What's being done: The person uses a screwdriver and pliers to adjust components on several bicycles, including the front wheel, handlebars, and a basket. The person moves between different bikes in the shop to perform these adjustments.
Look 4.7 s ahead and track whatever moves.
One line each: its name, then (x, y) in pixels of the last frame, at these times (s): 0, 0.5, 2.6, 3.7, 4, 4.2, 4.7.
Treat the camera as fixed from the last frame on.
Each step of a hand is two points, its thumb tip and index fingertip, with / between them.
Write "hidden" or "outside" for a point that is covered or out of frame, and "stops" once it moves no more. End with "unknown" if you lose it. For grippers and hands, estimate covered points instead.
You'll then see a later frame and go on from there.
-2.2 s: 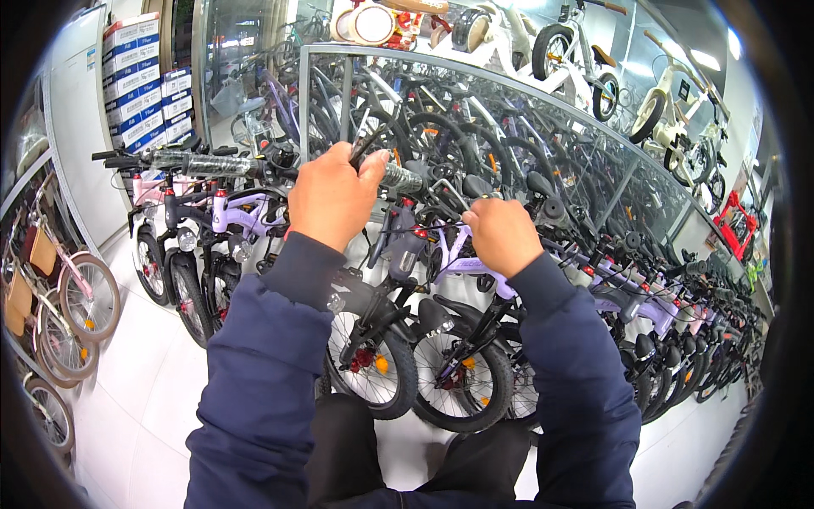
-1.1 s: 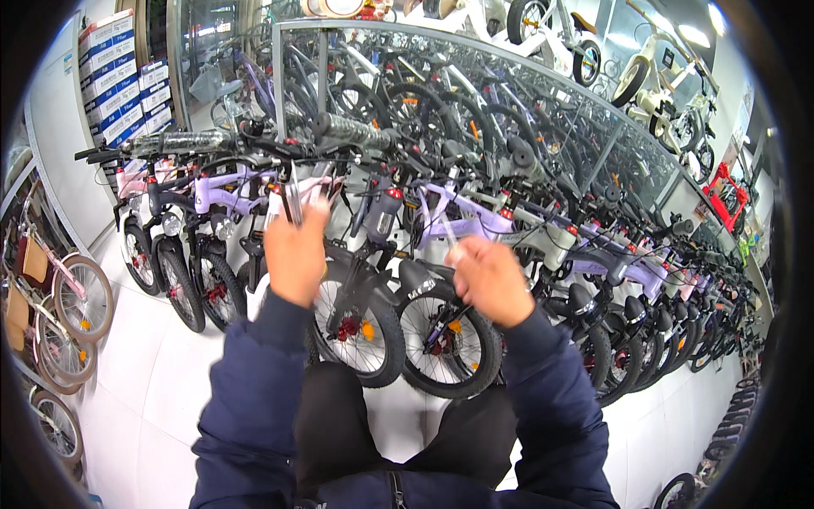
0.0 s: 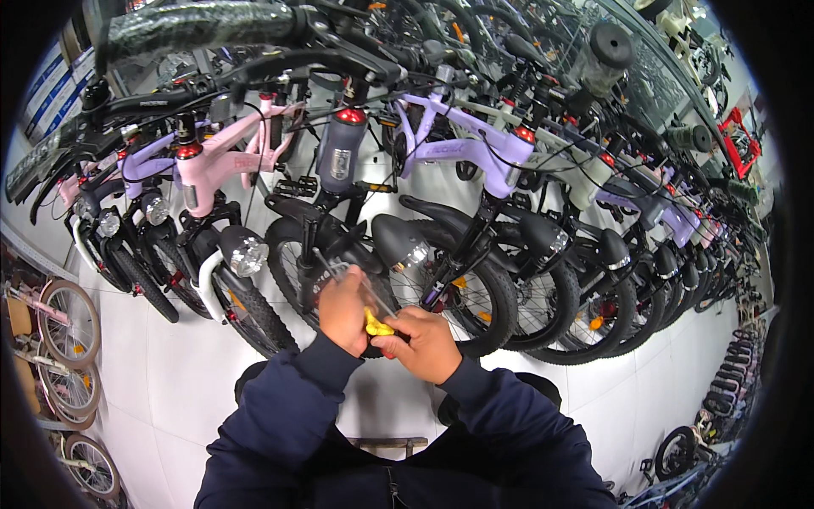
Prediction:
yellow-handled screwdriver: (374, 324) (469, 311) (523, 291) (493, 285) (496, 276) stops
bunch of tools with red-handled screwdriver: (356, 302) (356, 301) hidden (382, 339) stops
silver hex key: (365, 290) (363, 284) hidden (388, 311) stops
right hand: (379, 343)/(384, 327) (479, 324)/(475, 312) (515, 302)/(527, 284) (473, 288)/(481, 287) (476, 278)/(494, 276) (473, 277)/(475, 286) (479, 278)/(474, 281)

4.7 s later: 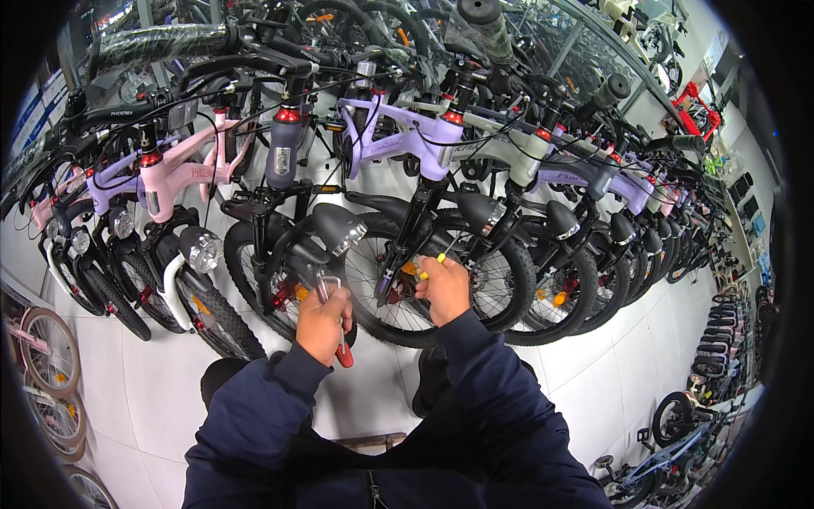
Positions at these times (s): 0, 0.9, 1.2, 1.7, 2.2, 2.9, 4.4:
yellow-handled screwdriver: (444, 255) (443, 254) (443, 251) (414, 258) (529, 247) (525, 247) (529, 239)
right hand: (425, 259)/(422, 263) (421, 246)/(432, 253) (426, 246)/(436, 255) (394, 254)/(397, 255) (514, 245)/(512, 251) (512, 248)/(509, 253) (515, 236)/(513, 234)

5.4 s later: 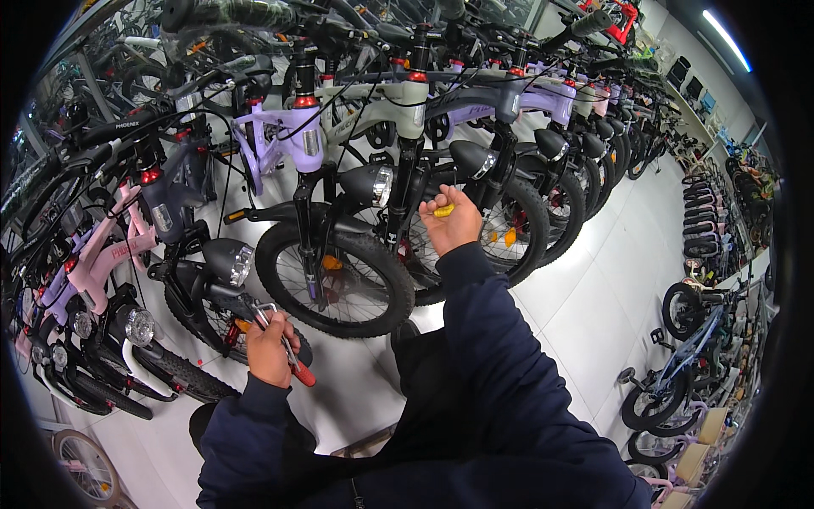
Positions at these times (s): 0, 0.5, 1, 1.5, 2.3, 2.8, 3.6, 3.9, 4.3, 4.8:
yellow-handled screwdriver: (449, 206) (431, 192) (449, 194) (451, 196) (450, 193) (446, 208) (440, 204) stops
right hand: (450, 188)/(442, 188) (424, 190)/(417, 192) (439, 196)/(436, 204) (441, 196)/(437, 204) (439, 193)/(433, 194) (452, 187)/(447, 187) (449, 187)/(434, 193) stops

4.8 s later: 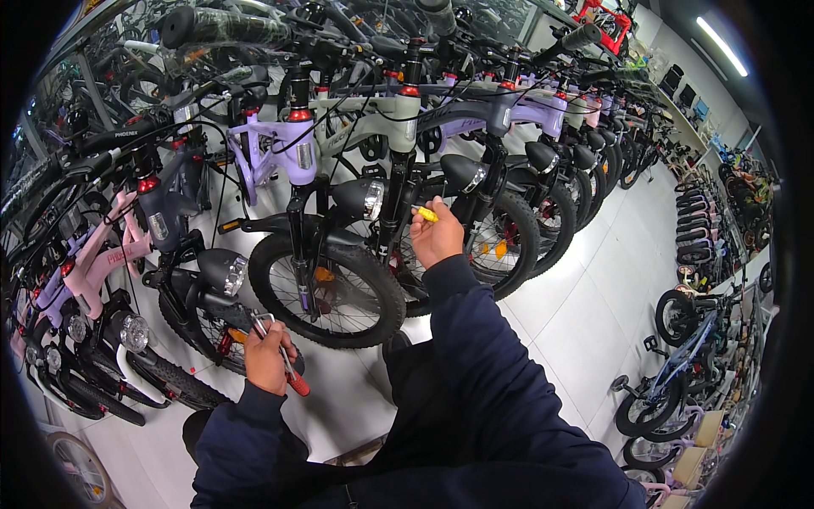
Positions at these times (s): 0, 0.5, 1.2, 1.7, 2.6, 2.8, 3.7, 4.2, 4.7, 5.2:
yellow-handled screwdriver: (432, 213) (426, 218) (418, 213) (483, 211) (532, 194) (532, 193) (533, 195) (532, 195) (539, 184) (539, 194)
silver hex key: (276, 331) (276, 330) (275, 331) (279, 335) (290, 338) stops
left hand: (275, 324)/(280, 328) (274, 324)/(279, 328) (274, 325)/(278, 330) (279, 328)/(284, 332) (292, 329)/(293, 332) stops
right hand: (439, 199)/(429, 205) (426, 205)/(421, 210) (400, 212)/(402, 211) (475, 203)/(473, 202) (526, 194)/(526, 201) (525, 193)/(526, 200) (528, 193)/(531, 197) (529, 195)/(531, 197) (533, 180)/(539, 191) (547, 178)/(540, 179)

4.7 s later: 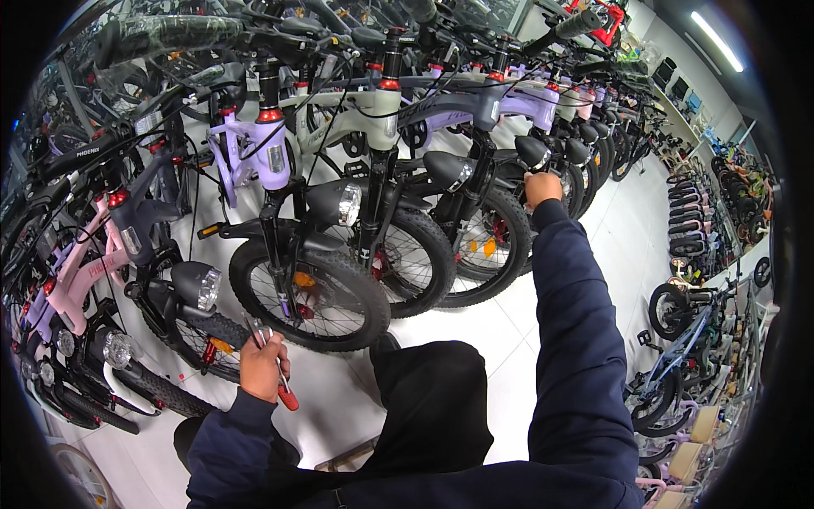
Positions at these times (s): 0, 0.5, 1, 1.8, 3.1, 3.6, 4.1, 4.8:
yellow-handled screwdriver: (529, 179) (529, 190) (486, 214) (285, 375) (292, 374) (289, 373) (289, 370) (283, 372)
bunch of tools with red-handled screwdriver: (273, 366) (273, 367) (279, 369) (264, 387) (268, 385) (266, 384) (267, 383) (260, 385)
silver hex key: (273, 346) (273, 346) (279, 347) (252, 361) stops
left hand: (276, 337)/(278, 341) (277, 336)/(278, 342) (285, 338)/(285, 346) (251, 343)/(262, 354) (260, 342)/(269, 355) (257, 341)/(266, 355) (258, 341)/(266, 352) (253, 343)/(260, 355)
right hand: (523, 176)/(530, 187) (538, 174)/(530, 174) (493, 213)/(473, 214) (362, 279)/(372, 262) (366, 270)/(374, 266) (366, 263)/(368, 268) (359, 265)/(368, 261) (427, 230)/(444, 216)

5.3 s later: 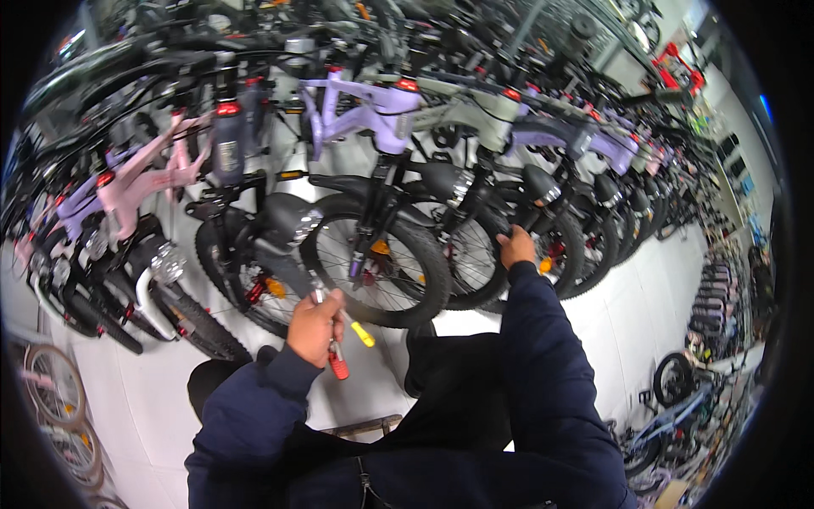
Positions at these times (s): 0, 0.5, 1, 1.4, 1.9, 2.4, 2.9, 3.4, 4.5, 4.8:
yellow-handled screwdriver: (357, 330) (355, 328) (303, 341) (285, 343) (305, 351) (315, 343) (294, 334) (305, 297) (301, 305) (301, 303)
bunch of tools with red-handled screwdriver: (327, 332) (327, 333) (275, 346) (259, 348) (290, 360) (301, 353) (281, 340) (276, 307) (266, 317) (248, 307)
silver hex key: (326, 305) (325, 306) (270, 322) (253, 326) (287, 337) (293, 327) (263, 312) (259, 284) (252, 289) (239, 276)
left hand: (336, 293)/(338, 307) (336, 291)/(338, 305) (279, 307)/(284, 323) (260, 312)/(266, 325) (287, 324)/(291, 338) (292, 317)/(294, 322) (263, 302)/(272, 307) (264, 279)/(270, 277) (251, 280)/(263, 279) (249, 264)/(253, 265)
right hand: (500, 235)/(511, 229) (416, 279)/(429, 266) (301, 285)/(318, 267) (302, 284)/(318, 262) (290, 365)/(301, 364) (303, 364)/(309, 360) (286, 346)/(289, 343) (296, 308)/(298, 305) (295, 315)/(298, 316) (294, 315)/(296, 314)

